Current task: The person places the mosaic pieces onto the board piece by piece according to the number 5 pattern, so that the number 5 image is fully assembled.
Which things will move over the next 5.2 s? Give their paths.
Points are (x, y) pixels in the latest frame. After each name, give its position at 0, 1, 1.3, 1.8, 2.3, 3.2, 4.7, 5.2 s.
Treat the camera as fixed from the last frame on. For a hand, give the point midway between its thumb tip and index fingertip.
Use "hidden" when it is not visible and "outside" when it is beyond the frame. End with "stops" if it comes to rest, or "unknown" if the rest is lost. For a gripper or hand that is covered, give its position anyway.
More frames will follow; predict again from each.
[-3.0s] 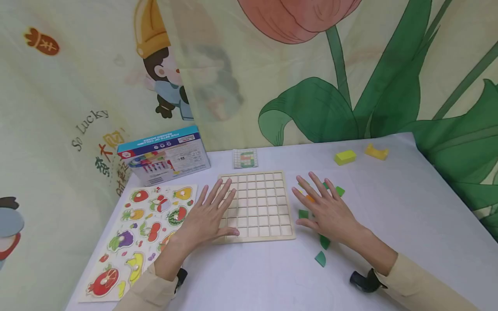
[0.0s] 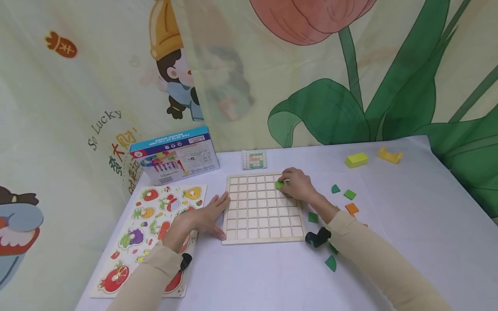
light green square tile: (349, 194) (349, 194) (349, 194) (349, 192) (287, 182) (270, 184) stops
light green square tile: (336, 212) (336, 212) (336, 212) (336, 212) (336, 212) hidden (330, 201) (271, 184)
right hand: (278, 185) (311, 180) (346, 190) (348, 193) (287, 183) (274, 181) (329, 203) (272, 187)

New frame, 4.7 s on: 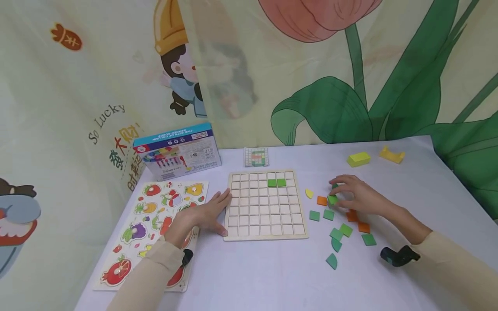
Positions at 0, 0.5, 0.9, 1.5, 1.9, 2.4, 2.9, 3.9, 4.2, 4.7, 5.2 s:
light green square tile: (332, 200) (273, 183) (263, 182) stops
dark green quarter-circle tile: (335, 186) (335, 186) (335, 186) (335, 186) (335, 186) (335, 187) (329, 185) (254, 183) stops
right hand: (331, 203) (274, 185) (262, 183) (264, 181) (302, 180) (334, 190) (329, 187) (252, 184) (252, 185) (257, 183) (307, 182)

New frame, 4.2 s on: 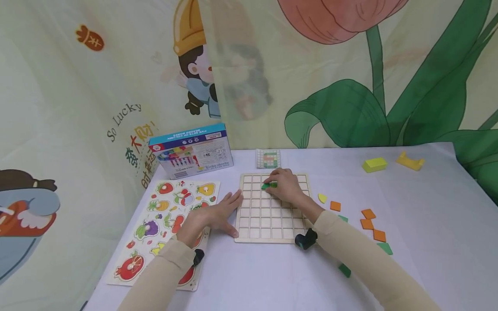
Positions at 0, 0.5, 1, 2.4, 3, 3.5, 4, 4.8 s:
orange square tile: (335, 206) (335, 206) (335, 206) (282, 192) (266, 194) stops
right hand: (264, 187) (269, 185) (320, 186) (284, 194) (265, 194) (275, 192) (336, 202) (364, 217)

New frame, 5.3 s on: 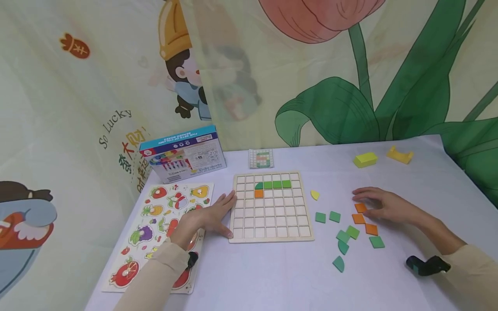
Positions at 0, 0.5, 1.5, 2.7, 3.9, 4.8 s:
orange square tile: (360, 207) (328, 195) (258, 202) stops
orange square tile: (359, 219) (359, 219) (359, 219) (359, 219) (299, 199) (269, 202)
right hand: (358, 209) (327, 197) (257, 204) (348, 212) (298, 200) (269, 203)

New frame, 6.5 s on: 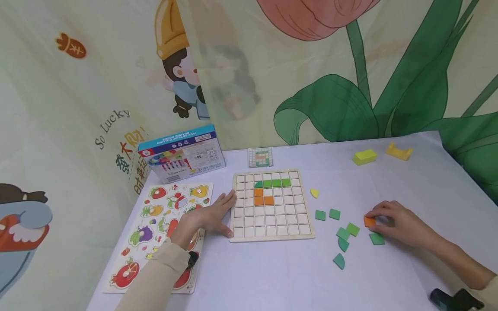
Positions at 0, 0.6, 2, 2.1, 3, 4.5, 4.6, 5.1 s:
orange square tile: (370, 221) (303, 200) (279, 200) stops
yellow quarter-circle tile: (314, 193) (314, 193) (314, 193) (314, 193) (319, 194) (289, 200) stops
right hand: (368, 226) (301, 204) (311, 191) (314, 192) (319, 198) (293, 201) (296, 200) (323, 202)

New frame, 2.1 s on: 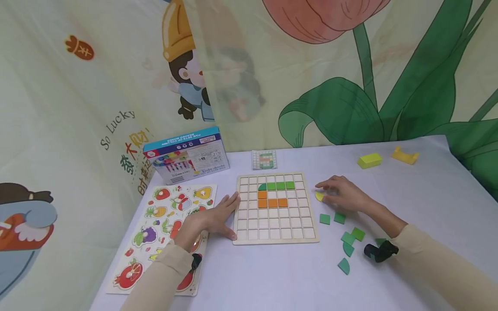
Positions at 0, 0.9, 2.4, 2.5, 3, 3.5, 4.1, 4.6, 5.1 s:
yellow quarter-circle tile: (319, 196) (323, 198) (293, 202) stops
green square tile: (324, 219) (324, 219) (324, 219) (324, 219) (324, 219) (324, 218) (318, 211) (294, 211) (294, 212)
right hand: (318, 195) (324, 201) (297, 204) (300, 203) (328, 205) (326, 222) (318, 213) (295, 213) (295, 213)

